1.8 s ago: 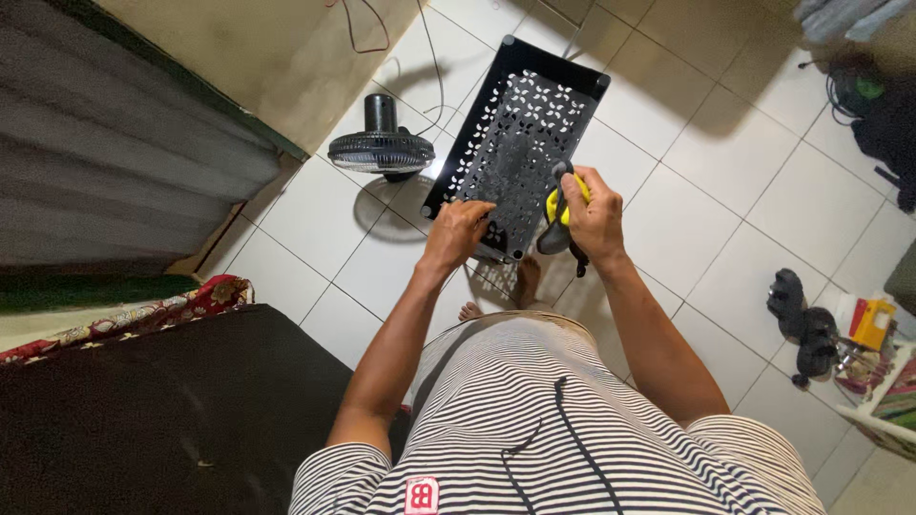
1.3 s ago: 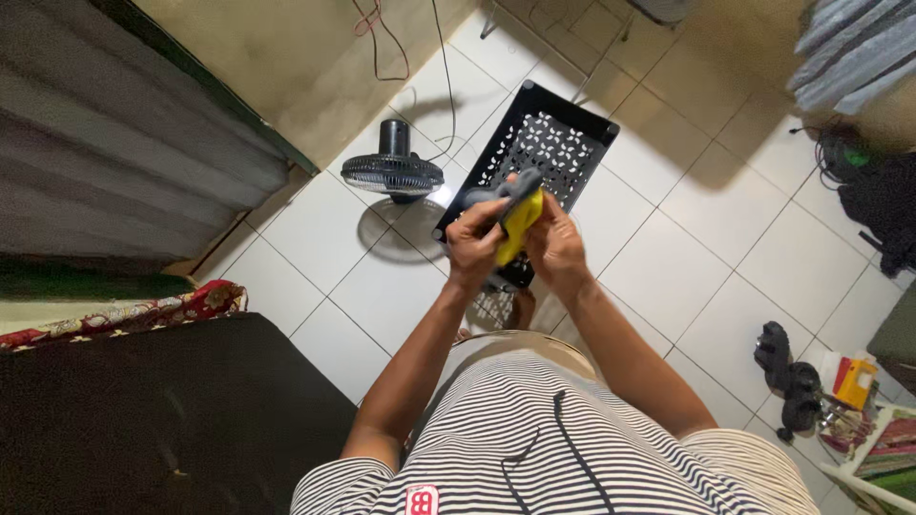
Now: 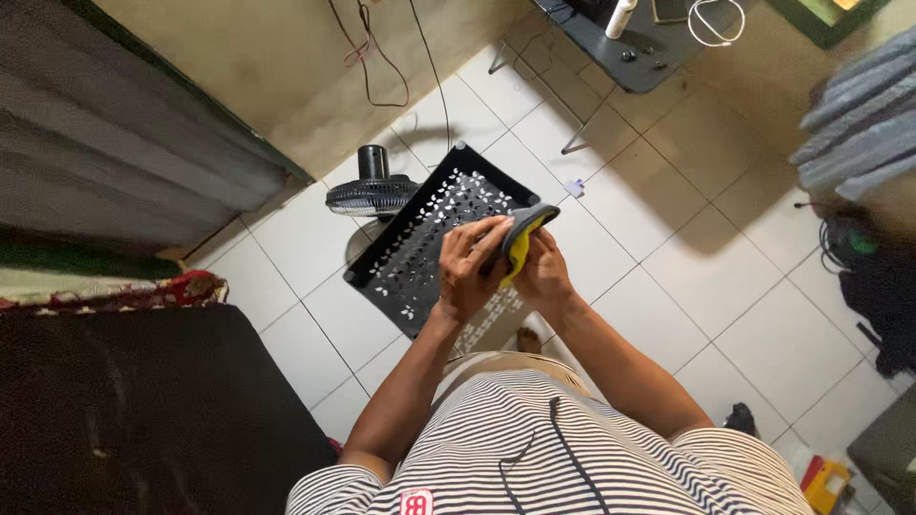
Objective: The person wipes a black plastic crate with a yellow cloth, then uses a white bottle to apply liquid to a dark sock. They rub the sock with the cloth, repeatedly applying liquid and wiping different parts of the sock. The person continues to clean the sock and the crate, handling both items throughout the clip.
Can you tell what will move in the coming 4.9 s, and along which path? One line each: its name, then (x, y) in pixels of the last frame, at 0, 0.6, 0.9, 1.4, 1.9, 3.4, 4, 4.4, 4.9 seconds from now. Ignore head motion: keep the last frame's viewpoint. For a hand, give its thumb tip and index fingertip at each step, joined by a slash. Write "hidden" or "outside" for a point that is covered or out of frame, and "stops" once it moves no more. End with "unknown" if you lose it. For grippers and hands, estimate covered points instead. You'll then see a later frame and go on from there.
yellow and grey cloth: (521, 239) (537, 232) (524, 222) (538, 155) (552, 122) (548, 131) (564, 111) (645, 48) (728, 94)
small black corner cap: (502, 236) (525, 222) (505, 217) (526, 147) (550, 105) (537, 132) (549, 109) (621, 38) (689, 49)
left hand: (507, 255)/(507, 225) (529, 231)/(527, 204) (508, 231)/(512, 200) (536, 158)/(523, 132) (553, 120)/(539, 92) (531, 150)/(521, 140) (542, 121)/(543, 115) (621, 43)/(616, 43) (691, 49)/(686, 48)
right hand: (527, 230)/(513, 225) (538, 213)/(525, 214) (530, 211)/(518, 202) (528, 148)/(520, 158) (527, 119)/(516, 131) (538, 96)/(518, 110) (562, 105)/(563, 88) (655, 21)/outside (742, 84)/(736, 70)

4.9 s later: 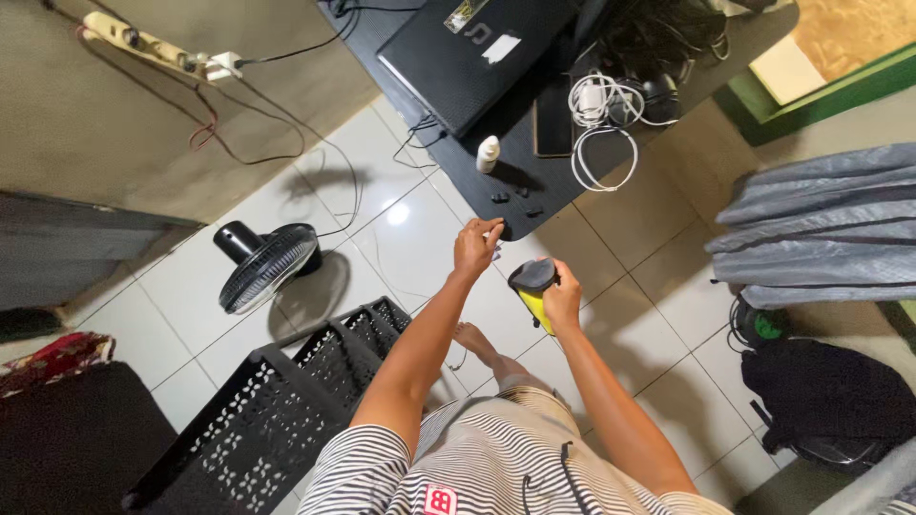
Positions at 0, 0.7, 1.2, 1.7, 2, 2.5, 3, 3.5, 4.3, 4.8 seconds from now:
yellow and grey cloth: (534, 288) (462, 287) (310, 344) (348, 307) (301, 375) (303, 365) stops
small black corner cap: (498, 229) (489, 249) (480, 266) stops
left hand: (501, 228)/(500, 221) (440, 277)/(438, 268) (251, 401)/(236, 391) (274, 367)/(264, 369) (282, 359)/(276, 357) (274, 367)/(269, 367) (275, 363)/(272, 361) (269, 366)/(260, 365) (277, 360)/(267, 370) (277, 362)/(268, 369)
right hand: (548, 278)/(542, 261) (459, 275)/(448, 261) (303, 320)/(299, 318) (338, 291)/(335, 284) (282, 373)/(282, 371) (317, 377)/(289, 353) (311, 379)/(293, 358) (308, 370)/(289, 349) (308, 375)/(290, 358) (301, 378)/(293, 365)

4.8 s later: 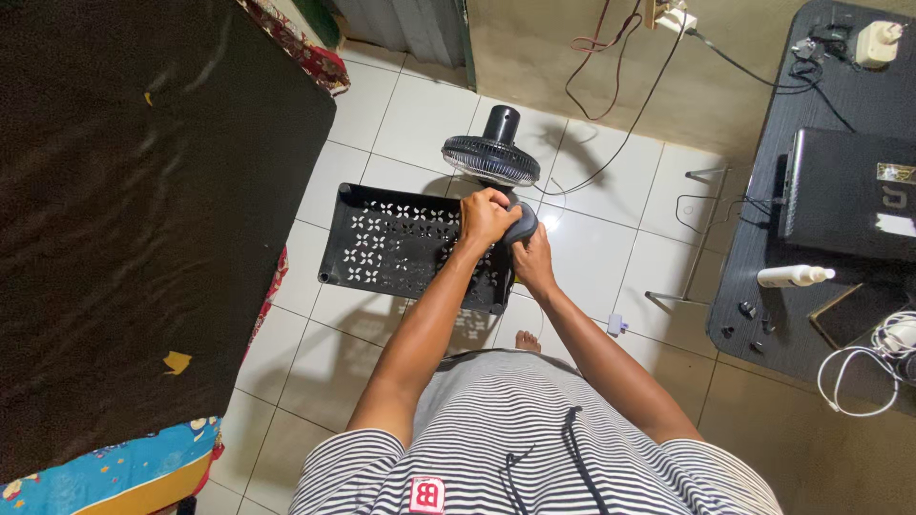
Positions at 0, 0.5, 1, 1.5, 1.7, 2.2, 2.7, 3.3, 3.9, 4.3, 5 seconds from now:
yellow and grey cloth: (522, 227) (540, 255) (569, 229) (576, 215) (573, 210) (567, 200) (571, 209) (530, 223) (532, 213) (529, 218) (521, 231)
small black corner cap: (515, 207) (515, 207) hidden hidden hidden hidden hidden (487, 211) (500, 224) (509, 235) (501, 249)
left hand: (519, 208)/(504, 204) (511, 218)/(507, 199) (505, 221)/(510, 199) (516, 218)/(503, 208) (510, 221)/(506, 206) (502, 223)/(501, 209) (501, 213)/(503, 207) (487, 211)/(490, 198) (506, 229)/(495, 214) (520, 239)/(506, 225) (503, 250)/(489, 233)
right hand: (514, 235)/(517, 222) (537, 233)/(552, 207) (513, 224)/(514, 206) (512, 214)/(523, 208) (513, 218)/(520, 212) (509, 218)/(516, 220) (517, 221)/(520, 209) (506, 213)/(503, 192) (542, 169)/(526, 160) (538, 188)/(509, 178) (539, 212)/(513, 217)

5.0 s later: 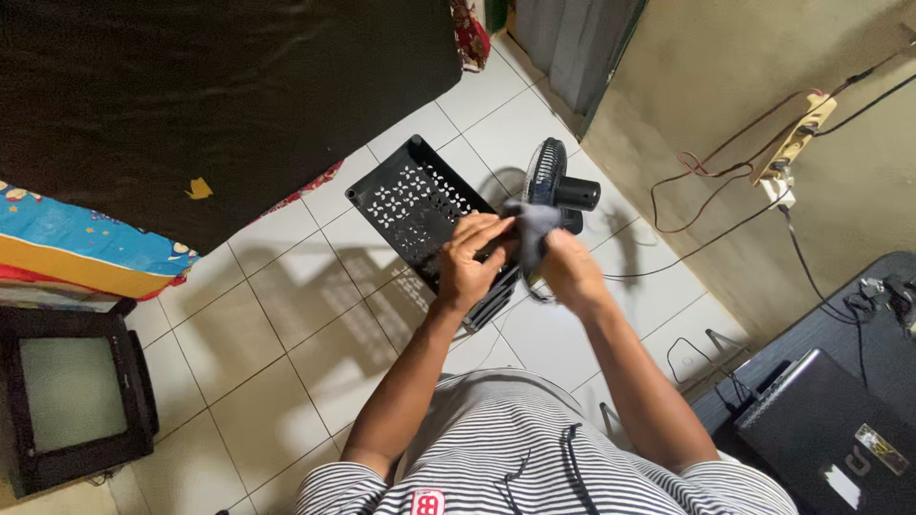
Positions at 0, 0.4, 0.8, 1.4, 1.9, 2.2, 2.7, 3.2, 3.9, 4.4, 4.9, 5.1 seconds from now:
yellow and grey cloth: (532, 239) (516, 263) (527, 263) (512, 274) (523, 271) (535, 266) (523, 269) (524, 263) (525, 267) (525, 276) (558, 273) (583, 275)
small black corner cap: (508, 236) (507, 238) (508, 246) (513, 239) (514, 243) (500, 241) (518, 244) (515, 245) (522, 241) (544, 226) (573, 228) (597, 241)
left hand: (509, 243)/(507, 220) (504, 245)/(511, 223) (525, 248)/(513, 232) (512, 252)/(518, 228) (512, 254)/(516, 232) (495, 248)/(504, 225) (507, 257)/(519, 238) (510, 259)/(512, 240) (510, 250)/(523, 234) (529, 236)/(549, 224) (566, 233)/(576, 218) (588, 246)/(598, 231)
right hand: (557, 233)/(534, 224) (522, 240)/(516, 230) (539, 223)/(521, 226) (521, 251)/(522, 238) (531, 254)/(528, 246) (550, 244)/(542, 237) (530, 253)/(532, 245) (525, 261)/(528, 243) (525, 263)/(537, 264) (538, 249)/(536, 231) (573, 233)/(573, 231) (596, 253)/(602, 246)

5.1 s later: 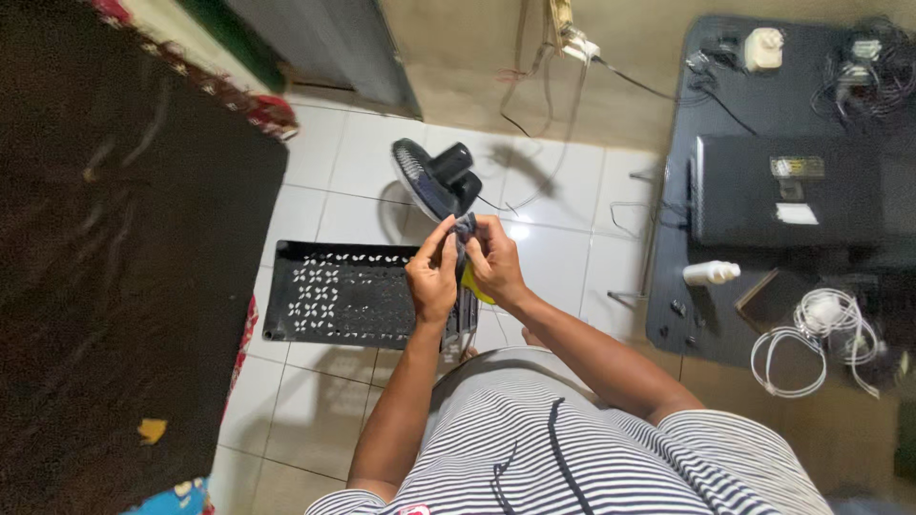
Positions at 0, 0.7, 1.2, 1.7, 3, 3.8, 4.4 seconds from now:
yellow and grey cloth: (471, 260) (631, 356) (688, 386) (599, 308) (345, 236) (324, 230) (318, 261)
black perforated plastic rack: (358, 296) (358, 296) (358, 296) (358, 296) (406, 301) (420, 298) (413, 300)
small black corner cap: (457, 229) (654, 314) (694, 323) hidden hidden hidden hidden
left hand: (453, 239)/(451, 220) (657, 309)/(662, 305) (698, 322)/(702, 316) (595, 286)/(593, 281) (281, 297)/(261, 289) (287, 310)/(282, 302) (271, 293)/(263, 291)
right hand: (467, 236)/(466, 227) (653, 326)/(655, 325) (700, 357)/(703, 355) (611, 304)/(604, 296) (289, 244)/(280, 246) (306, 271)/(312, 262) (302, 279)/(304, 264)

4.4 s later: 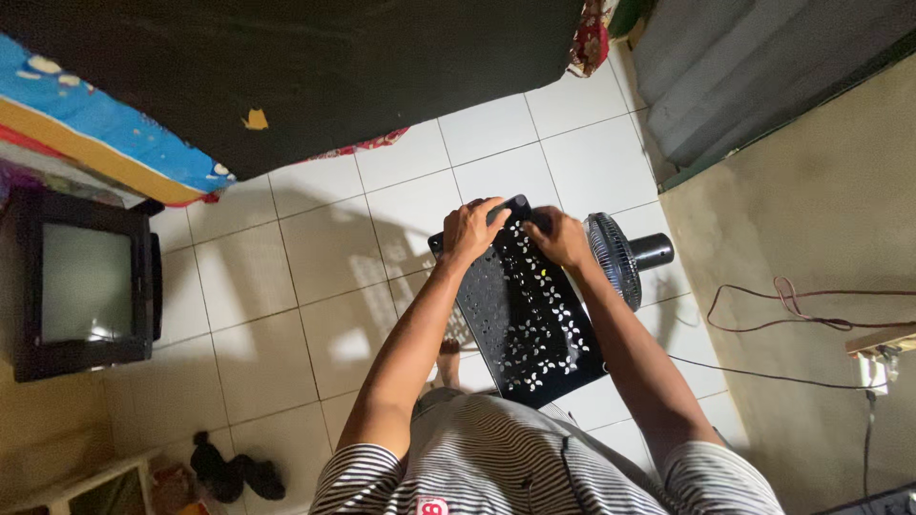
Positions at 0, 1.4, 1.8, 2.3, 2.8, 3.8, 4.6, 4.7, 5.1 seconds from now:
yellow and grey cloth: (551, 229) (604, 284) (605, 282) (608, 281) (610, 280) (608, 284) (568, 280) (556, 287) (585, 311)
black perforated plastic rack: (524, 302) (526, 307) (534, 304) (537, 303) (540, 302) (539, 304) (557, 331) stops
small black corner cap: (520, 202) (520, 202) (520, 202) (520, 202) (521, 200) (526, 195) (539, 247) (543, 250) (588, 285)
left hand: (506, 209)/(501, 197) (523, 204)/(524, 205) (536, 207)/(533, 193) (541, 204)/(531, 191) (543, 199)/(530, 196) (540, 202)/(534, 190) (558, 262)/(561, 250) (569, 272)/(570, 261) (600, 321)/(599, 310)
right hand: (528, 224)/(538, 212) (556, 247)/(556, 246) (556, 245)/(558, 245) (555, 245)/(559, 245) (558, 241)/(561, 243) (556, 245)/(559, 244) (607, 278)/(592, 245) (596, 286)/(588, 250) (621, 300)/(600, 288)

